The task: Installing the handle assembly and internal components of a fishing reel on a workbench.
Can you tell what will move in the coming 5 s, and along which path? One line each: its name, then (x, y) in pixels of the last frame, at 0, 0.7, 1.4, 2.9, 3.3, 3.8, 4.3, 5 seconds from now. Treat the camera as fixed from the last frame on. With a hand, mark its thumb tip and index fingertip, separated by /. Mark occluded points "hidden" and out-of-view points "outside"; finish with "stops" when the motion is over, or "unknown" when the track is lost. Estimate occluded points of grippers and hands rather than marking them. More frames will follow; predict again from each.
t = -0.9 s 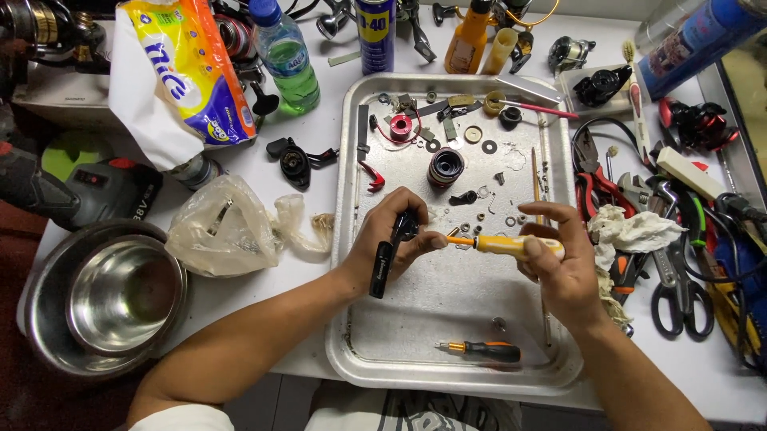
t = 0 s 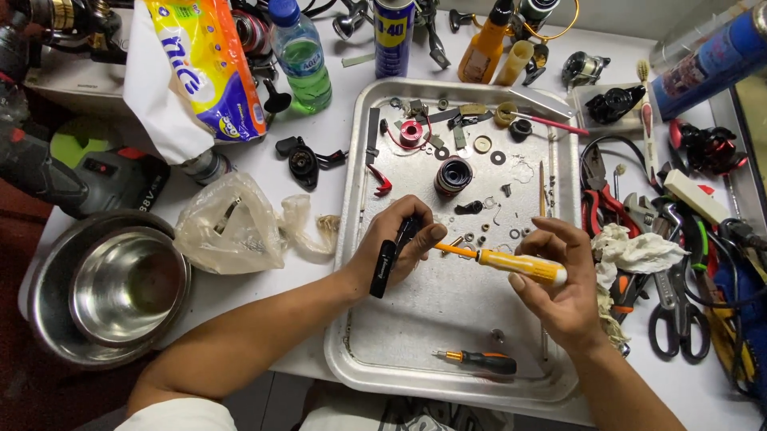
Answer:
black fishing reel body: (404, 237) (403, 233) (397, 234) (416, 248) (431, 304) (459, 318) (450, 282) (449, 279)
yellow-handled screwdriver: (506, 262) (503, 258) (494, 260) (566, 281) (534, 288) (541, 279) (537, 273) (523, 295)
left hand: (446, 225)/(429, 231) (438, 235)/(433, 230) (437, 215)/(431, 229) (404, 203)/(444, 239) (434, 262)/(462, 307) (443, 241)/(493, 326) (433, 240)/(501, 241) (459, 304)/(485, 235)
right hand: (514, 276)/(537, 220) (520, 269)/(532, 228) (529, 261)/(520, 226) (599, 242)/(579, 251) (501, 291)/(493, 255) (510, 274)/(500, 265) (515, 244)/(507, 254) (489, 273)/(479, 266)

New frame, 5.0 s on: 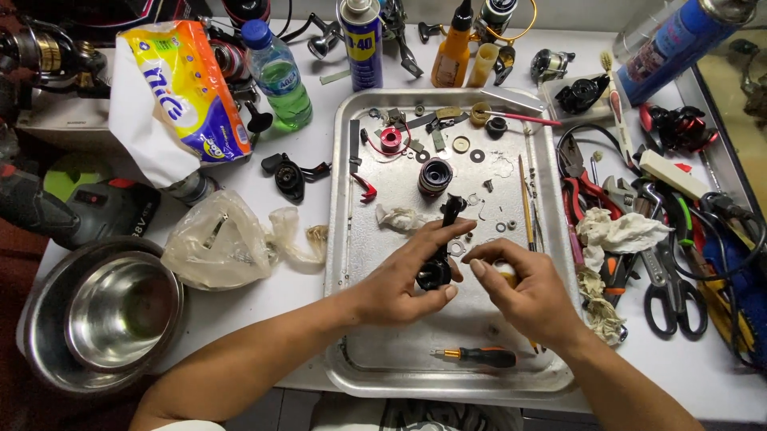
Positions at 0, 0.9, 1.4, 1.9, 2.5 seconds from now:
black fishing reel body: (434, 269) (440, 285) (444, 290) stops
yellow-handled screwdriver: (509, 280) (489, 282) stops
left hand: (445, 293)/(465, 223) (458, 301)/(482, 233) (461, 310)/(481, 241) stops
right hand: (474, 262)/(464, 256) (465, 276)/(462, 272) (467, 282)/(473, 284) (470, 284)/(466, 276) (468, 285)/(463, 281)

